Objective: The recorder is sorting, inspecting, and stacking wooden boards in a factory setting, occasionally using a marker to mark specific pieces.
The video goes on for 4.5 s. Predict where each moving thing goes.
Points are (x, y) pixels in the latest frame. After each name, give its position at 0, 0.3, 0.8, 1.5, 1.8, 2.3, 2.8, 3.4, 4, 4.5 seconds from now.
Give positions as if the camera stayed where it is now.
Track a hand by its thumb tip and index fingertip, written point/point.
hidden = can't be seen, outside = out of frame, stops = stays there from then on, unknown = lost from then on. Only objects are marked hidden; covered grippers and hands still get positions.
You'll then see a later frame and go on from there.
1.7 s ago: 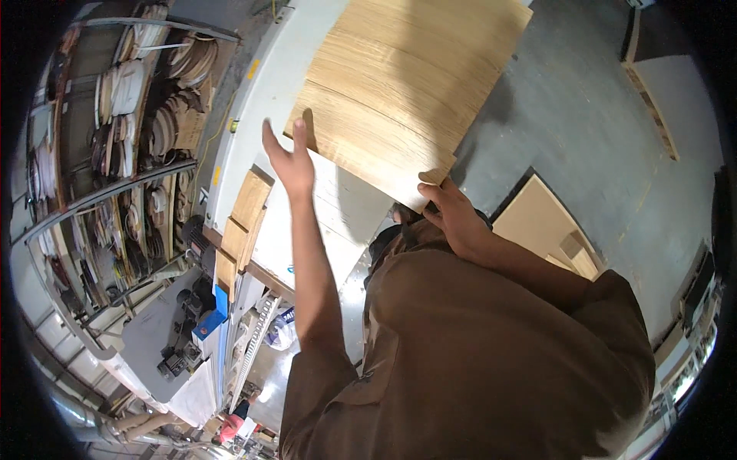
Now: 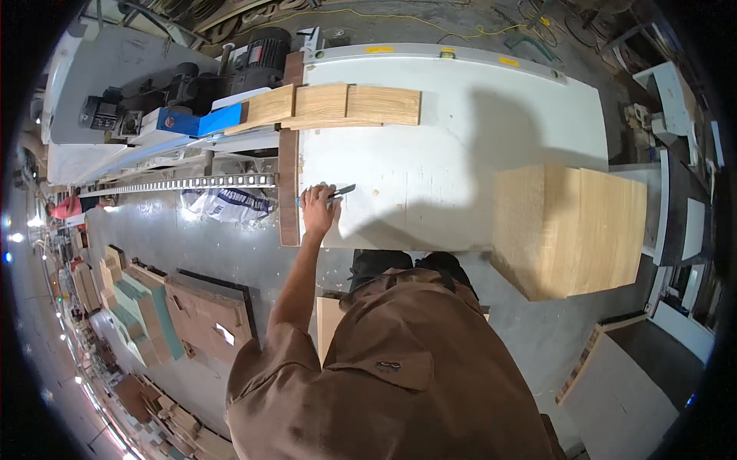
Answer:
bundle of narrow wooden boards: (328, 105) (329, 107) (343, 108) (378, 131) (420, 158) (406, 175) (387, 163) (402, 170) (412, 191) (413, 190)
single light wooden board: hidden hidden hidden hidden hidden hidden hidden (290, 146) (305, 184) (309, 177)
left hand: (340, 201)/(330, 185) (292, 137)/(272, 97) (311, 126)/(314, 82) (351, 139)/(359, 107) (395, 170)/(397, 142) (382, 180)/(395, 157) (341, 158)/(347, 129) (253, 167)/(253, 164) (294, 202)/(281, 190) (379, 187)/(360, 158)
right hand: (476, 320)/(477, 316) (481, 302)/(480, 299) (448, 335)/(450, 330) (455, 304)/(462, 302) (458, 269)/(465, 262) (441, 235)/(477, 213) (414, 189)/(422, 157) (418, 191)/(429, 162) (427, 205)/(435, 182) (455, 221)/(473, 198)

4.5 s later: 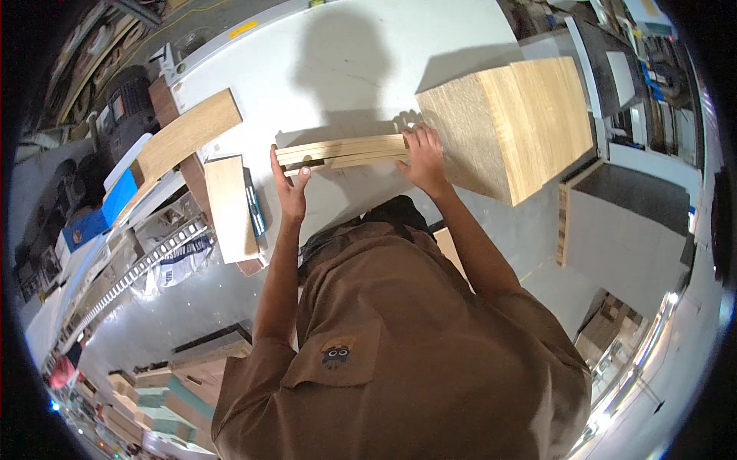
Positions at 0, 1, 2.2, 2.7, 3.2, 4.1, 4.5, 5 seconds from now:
bundle of narrow wooden boards: (342, 151) (384, 148) (386, 152) (386, 155) (425, 158) (432, 150) (430, 146) (423, 146)
bundle of narrow wooden boards: (190, 132) (190, 132) (190, 132) (190, 132) (190, 132) (190, 132) (190, 132) (268, 92)
left hand: (309, 167)/(274, 147) (344, 162)/(335, 131) (329, 161)/(310, 124) (317, 152)/(314, 122) (392, 115)/(377, 105) (399, 139)/(377, 143) (391, 140)/(384, 141) (297, 110)/(282, 65)
right hand: (398, 161)/(405, 130) (430, 152)/(427, 130) (400, 172)/(429, 146) (405, 181)/(420, 157) (416, 193)/(412, 188) (416, 184)/(415, 179) (426, 184)/(425, 176) (445, 184)/(441, 179)

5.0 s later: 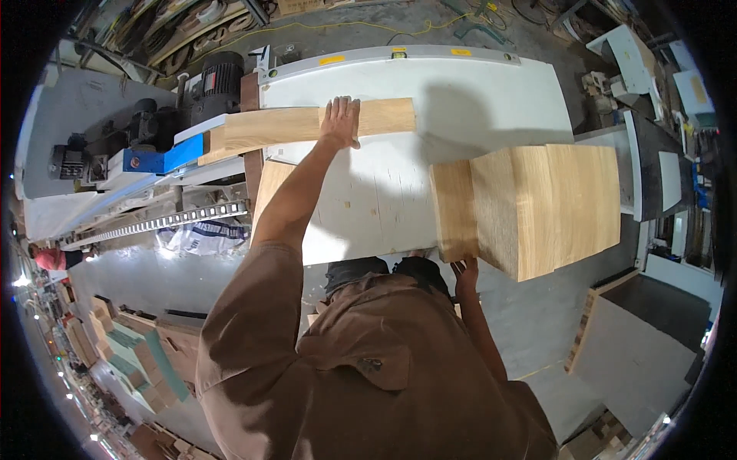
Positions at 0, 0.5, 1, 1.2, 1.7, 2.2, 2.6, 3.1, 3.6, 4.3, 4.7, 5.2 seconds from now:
bundle of narrow wooden boards: (334, 121) (308, 130) (281, 135) (301, 121) (343, 137) (345, 139) (357, 135) (371, 165) (370, 164) (380, 200) stops
single light wooden board: hidden hidden hidden hidden hidden hidden hidden hidden (309, 139) (254, 187) (262, 182) (262, 182)
single light wooden board: hidden hidden hidden hidden hidden (226, 133) (226, 133) (226, 133) (226, 133) (226, 133) (228, 133) (347, 131)
left hand: (356, 145)/(353, 101) (293, 145)/(306, 99) (276, 139)/(271, 123) (301, 127)/(302, 101) (339, 146)/(339, 123) (310, 146)/(292, 115) (335, 146)/(324, 127) (349, 163)/(344, 155) (316, 132)/(313, 132) (253, 207)/(244, 207) (241, 155)/(231, 113) (370, 156)/(370, 110)
right hand: (470, 253)/(469, 248) (451, 309)/(457, 303) (443, 297)/(444, 291) (445, 297)/(441, 292) (439, 277)/(441, 264) (421, 242)/(428, 226) (397, 192)/(410, 164) (372, 193)/(368, 157) (380, 171)/(376, 153) (391, 200)/(387, 193) (388, 202)/(385, 191) (383, 200)/(380, 187)

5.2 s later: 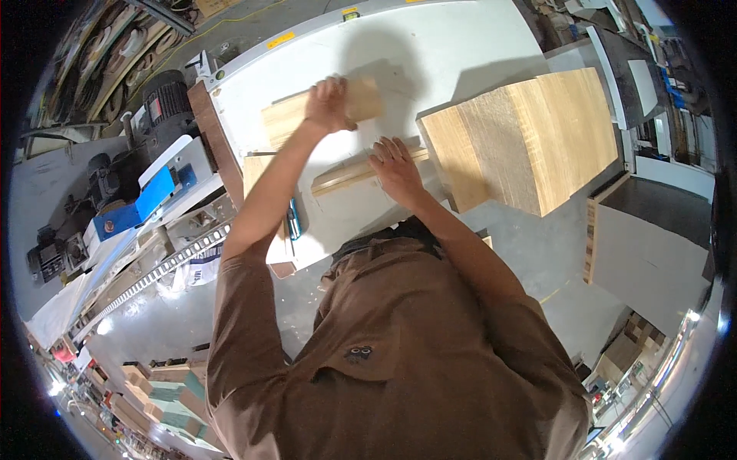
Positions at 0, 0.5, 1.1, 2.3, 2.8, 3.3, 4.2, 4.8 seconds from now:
single light wooden board: (264, 189) (264, 189) (264, 189) (264, 189) (264, 189) (264, 213) (268, 199) (389, 142)
bundle of narrow wooden boards: (368, 169) (370, 168) (355, 172) (477, 161) (479, 158) (467, 161) stops
single light wooden board: (259, 178) (259, 178) (259, 178) (259, 178) (259, 178) (274, 209) (261, 201) (423, 139)
single light wooden board: (322, 110) (365, 161) hidden hidden hidden hidden hidden hidden
left hand: (351, 128)/(336, 81) (364, 161)/(359, 149) (338, 189)/(304, 175) (423, 127)/(409, 110) (450, 160)/(443, 155) (285, 194)/(240, 193) (291, 234)/(242, 222) (389, 195)/(331, 167)
right hand: (378, 169)/(372, 157) (375, 168)/(368, 142) (406, 159)/(416, 126) (450, 205)/(452, 206) (453, 205)/(445, 201) (478, 225)/(476, 220) (448, 218)/(446, 195) (405, 133)/(404, 115)

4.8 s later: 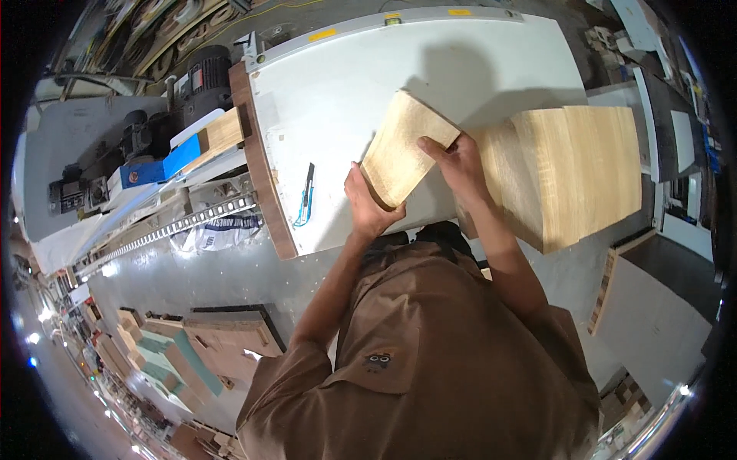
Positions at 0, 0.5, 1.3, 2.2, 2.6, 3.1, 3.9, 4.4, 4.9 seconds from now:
blue utility knife: (306, 197) (306, 197) (306, 197) (353, 206) (355, 206) (342, 200) (296, 138) (345, 184) (342, 175)
single light wooden board: (404, 149) (399, 161) (387, 173) (395, 180) (394, 182) (396, 179) (394, 179) (392, 171) (391, 172)
single light wooden board: (404, 146) (400, 153) (387, 165) (394, 172) (392, 174) (395, 171) (392, 171) (391, 162) (390, 162)
left hand: (401, 202)/(349, 163) (386, 171)/(380, 157) (380, 175)/(371, 159) (358, 216)/(349, 191) (370, 212)/(359, 184) (362, 203)/(358, 178) (311, 140)/(301, 115) (366, 180)/(357, 162) (365, 176)/(362, 158)
right hand: (420, 144)/(427, 126) (410, 171)/(411, 145) (393, 180)/(392, 155) (392, 177)/(394, 164) (392, 180)/(394, 164) (392, 175)/(393, 163) (402, 166)/(396, 156) (393, 164)/(394, 147) (394, 164)/(394, 146)

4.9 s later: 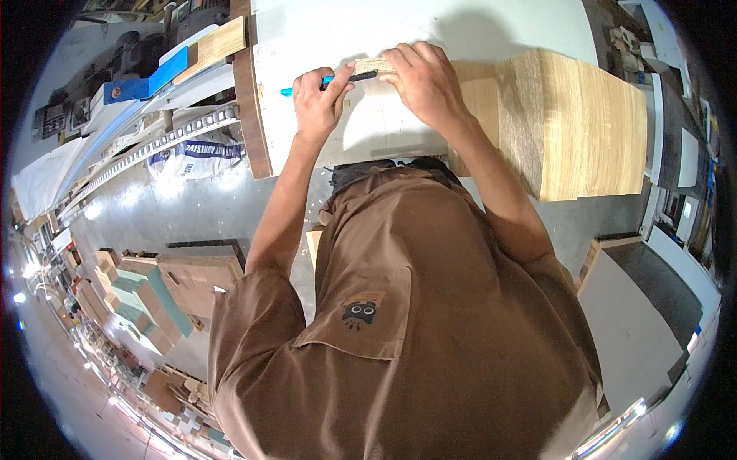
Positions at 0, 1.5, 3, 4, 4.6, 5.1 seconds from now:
blue utility knife: (328, 83) (303, 109) stops
single light wooden board: (381, 71) (402, 110) (454, 116) (463, 122) hidden hidden
single light wooden board: (381, 63) (404, 107) (455, 114) (465, 120) hidden hidden
single light wooden board: (220, 44) (220, 44) (220, 44) (291, 13) (510, 139) (478, 112)
left hand: (353, 87)/(353, 65) (363, 91)/(380, 91) (456, 100)/(430, 83) (299, 26)/outside (461, 148)/(484, 159) (460, 54)/(446, 38)
right hand: (386, 75)/(389, 56) (466, 132)/(467, 126) (456, 165)/(458, 156) (467, 234)/(469, 238) (469, 224)/(473, 224) (439, 191)/(439, 173)

